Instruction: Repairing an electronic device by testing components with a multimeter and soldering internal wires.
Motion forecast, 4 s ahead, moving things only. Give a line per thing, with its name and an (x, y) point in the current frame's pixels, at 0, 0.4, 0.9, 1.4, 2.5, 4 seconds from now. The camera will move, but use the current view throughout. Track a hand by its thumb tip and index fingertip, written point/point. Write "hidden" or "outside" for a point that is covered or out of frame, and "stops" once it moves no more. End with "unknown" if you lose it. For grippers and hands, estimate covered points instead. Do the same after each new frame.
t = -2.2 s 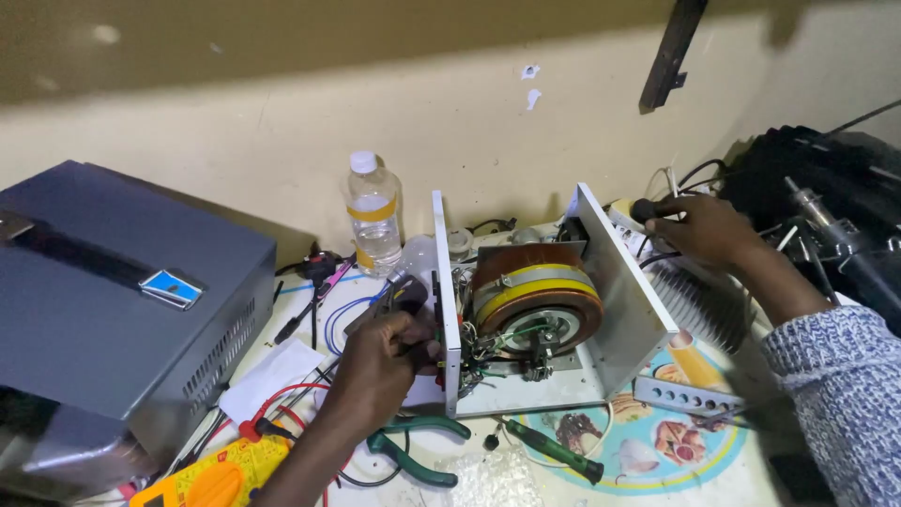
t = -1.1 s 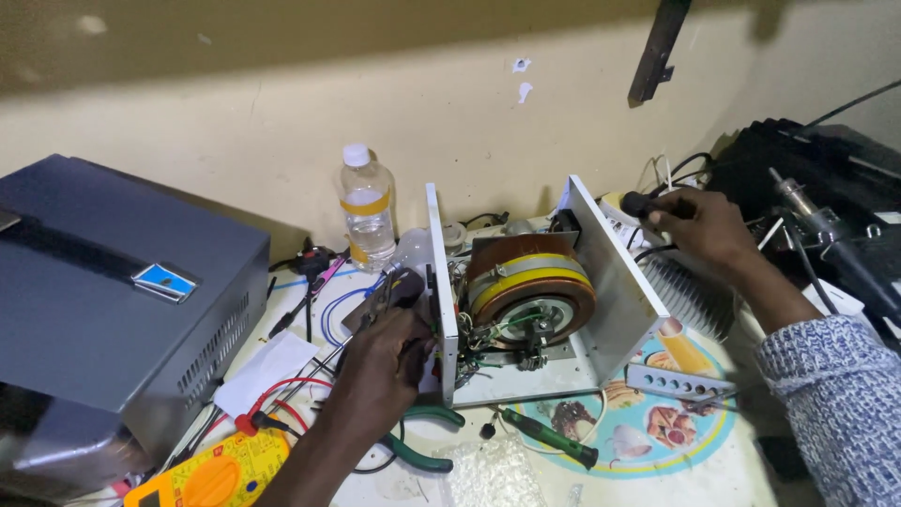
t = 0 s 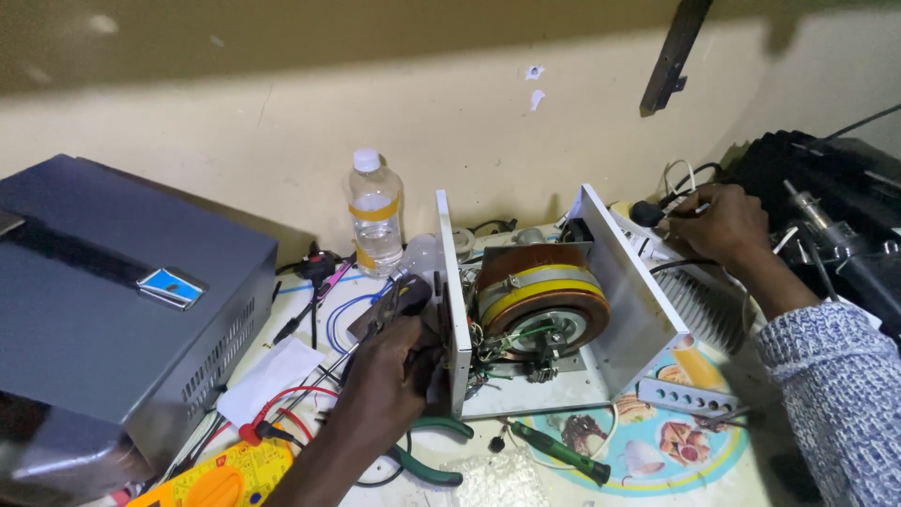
green-handled long-nose pliers: (420, 446) (420, 446) (420, 446) (420, 446) (420, 446) (427, 476)
black power plug with cord: (686, 220) (674, 228) (672, 234) (679, 229) (672, 232) (672, 232)
left hand: (443, 364)/(439, 364) (443, 365)/(452, 345) (441, 372)/(453, 345) (443, 361)/(452, 345) (440, 416)/(427, 418) (389, 499)/(439, 403)
right hand: (667, 223)/(677, 216) (661, 231)/(672, 228) (672, 234)/(679, 233) (671, 229)/(662, 207) (702, 261)/(680, 249) (597, 437)/(581, 406)

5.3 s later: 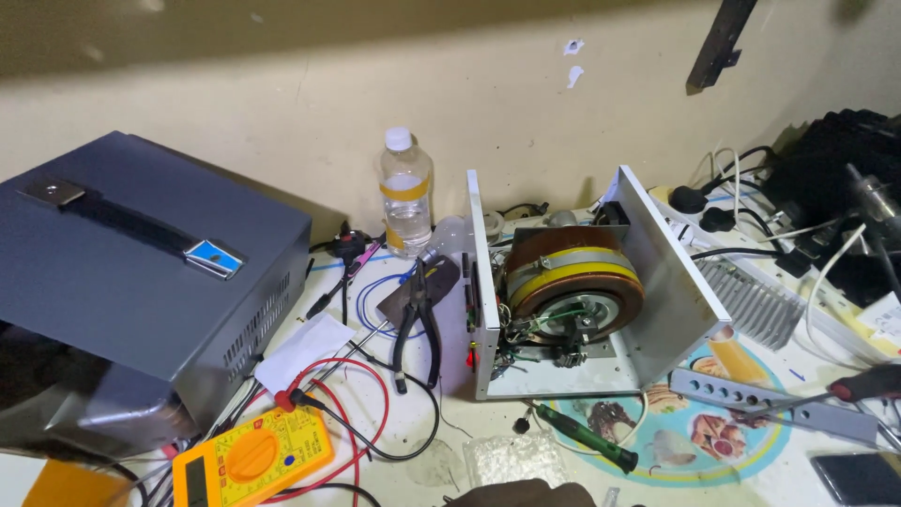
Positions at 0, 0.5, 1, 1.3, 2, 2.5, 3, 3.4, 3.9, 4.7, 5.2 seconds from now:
green-handled long-nose pliers: hidden (541, 438) (564, 430) (561, 425) (555, 419) (551, 415) (545, 417) (546, 418) (541, 414) (545, 385) (540, 380)

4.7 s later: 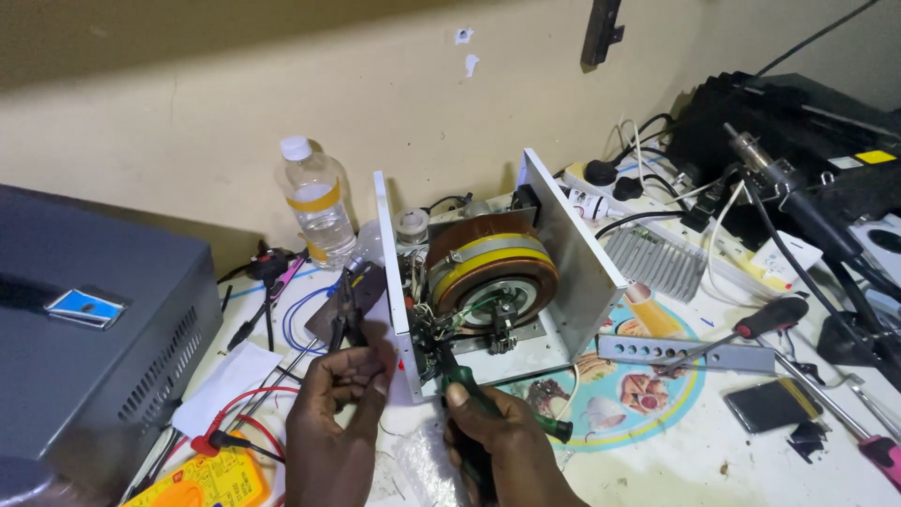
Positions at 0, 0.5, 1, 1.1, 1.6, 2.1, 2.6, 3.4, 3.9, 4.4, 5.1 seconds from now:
green-handled long-nose pliers: (456, 380) (449, 375) (448, 375) (447, 374) (438, 376) (435, 377) (434, 377) (432, 378) (458, 398) (500, 420) (507, 421)
left hand: (381, 381)/(374, 356) (380, 381)/(374, 356) (381, 383)/(376, 358) (382, 383)/(376, 359) (382, 379)/(374, 355) (385, 381)/(375, 357) (386, 381)/(376, 356) (384, 382)/(375, 358) (368, 377)/(344, 350) (369, 380)/(355, 352) (397, 388)/(407, 352)
right hand: (449, 381)/(452, 413) (455, 384)/(449, 415) (456, 385)/(441, 416) (451, 387)/(440, 422) (434, 410)/(431, 409) (420, 385)/(454, 398) (410, 405)/(455, 385) (408, 407)/(435, 418) (450, 410)/(432, 444) (508, 435)/(495, 430) (515, 445)/(512, 444)

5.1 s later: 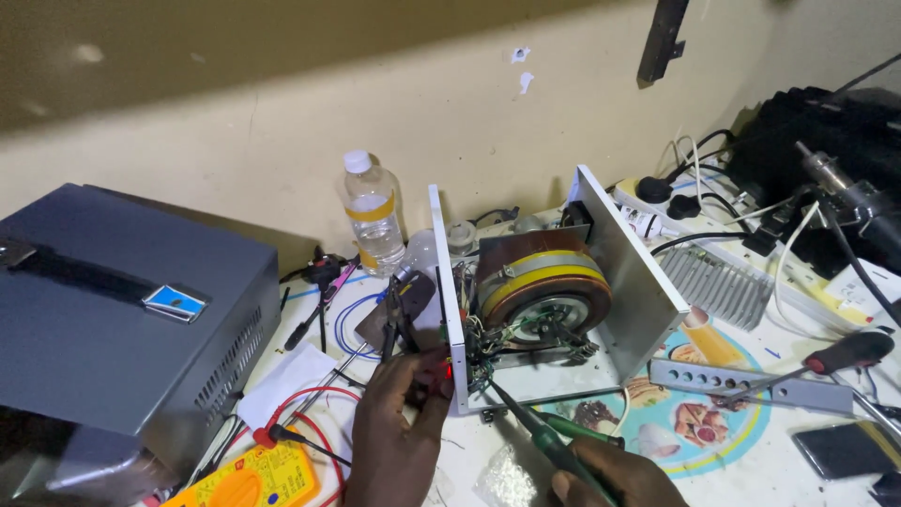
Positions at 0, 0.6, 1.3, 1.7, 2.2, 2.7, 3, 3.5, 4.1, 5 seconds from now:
green-handled long-nose pliers: (548, 439) (565, 426) (570, 433) (561, 439) (557, 428) (582, 421) (594, 428) (577, 477) (570, 478) (570, 478)
black power plug with cord: (683, 207) (683, 207) (683, 207) (683, 207) (683, 207) (683, 207) (683, 207) (683, 207) (681, 206) (692, 177)
left hand: (440, 397)/(451, 362) (438, 388)/(444, 372) (447, 348)/(450, 343) (443, 350)/(447, 347) (441, 352)/(447, 348) (443, 352)/(448, 349) (441, 352)/(437, 355) (441, 355)/(429, 363) (439, 357)/(425, 364) (431, 376)/(425, 360)
right hand: (555, 465)/(552, 464) (571, 450)/(571, 467) (584, 454)/(572, 468) (572, 477)/(568, 463) (566, 459)/(577, 471) (601, 436)/(587, 468) (621, 446)/(603, 468) (623, 494)/(613, 489) (663, 213)/(678, 211) (686, 198)/(681, 183)

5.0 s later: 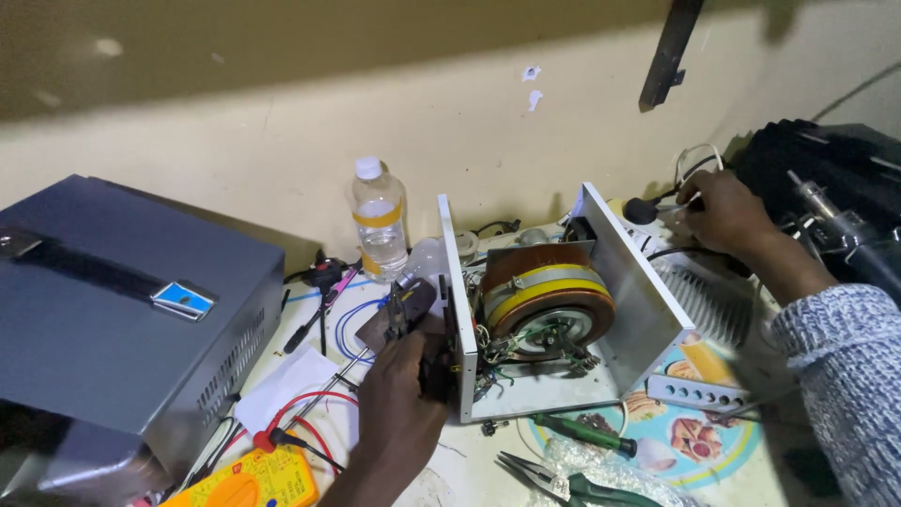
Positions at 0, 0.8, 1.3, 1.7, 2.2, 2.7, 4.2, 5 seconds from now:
open white voltage stabilizer with copper coil: (549, 307) (549, 307) (549, 307) (550, 307) (539, 296) (541, 301) (525, 306) (525, 307)
black power plug with cord: (690, 199) (666, 229) stops
left hand: (435, 383)/(430, 366) (434, 378)/(433, 363) (460, 251)/(434, 241) (477, 222)/(470, 210) (422, 199)/(428, 216) (409, 213)/(404, 257) (447, 373)/(449, 364) (439, 382)/(446, 385)
right hand: (684, 218)/(679, 203) (683, 261)/(661, 255) (612, 378)/(631, 377) (630, 372)/(630, 355) (632, 326)/(635, 330) (641, 328)/(638, 314) (614, 361)/(624, 370) (617, 361)/(616, 370)

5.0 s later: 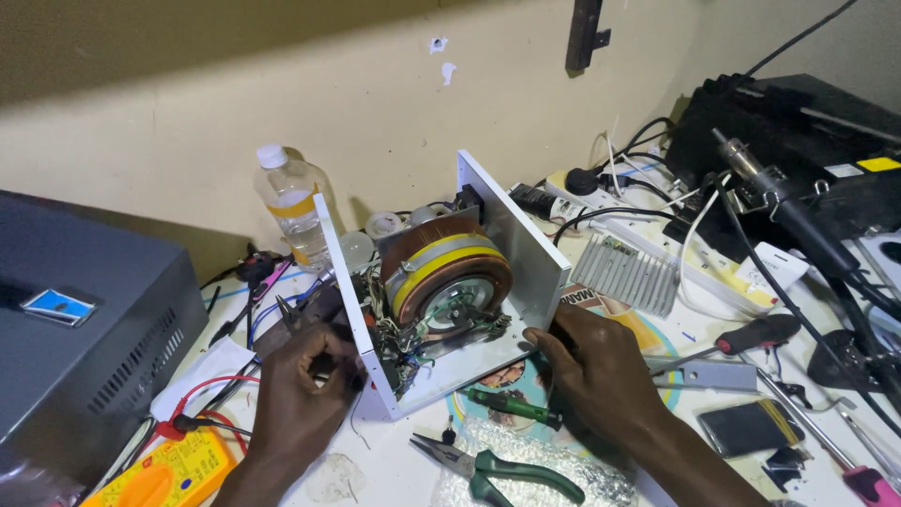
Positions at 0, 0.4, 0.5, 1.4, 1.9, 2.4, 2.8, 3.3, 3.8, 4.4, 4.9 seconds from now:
green and black screwdriver: (514, 406) (514, 406) (514, 406) (514, 406) (514, 406) (514, 385) (460, 232) (391, 278) (393, 276) hidden hidden
left hand: (356, 366)/(358, 368) (349, 372)/(361, 359) (353, 364)/(357, 351) (347, 366)/(361, 371) (359, 367)/(358, 356) (365, 355)/(361, 353) (365, 350)/(356, 349) (364, 350)/(358, 346) (362, 352)/(359, 346) (362, 352)/(352, 358) (361, 350)/(353, 354)
right hand: (529, 333)/(534, 342) (531, 333)/(538, 350) (531, 332)/(538, 350) (529, 336)/(533, 339) (543, 346)/(558, 346) (517, 388)/(525, 387) (440, 264)/(440, 242) (400, 286)/(393, 295) (404, 289)/(387, 307) (408, 275)/(408, 293) (410, 271)/(411, 284)

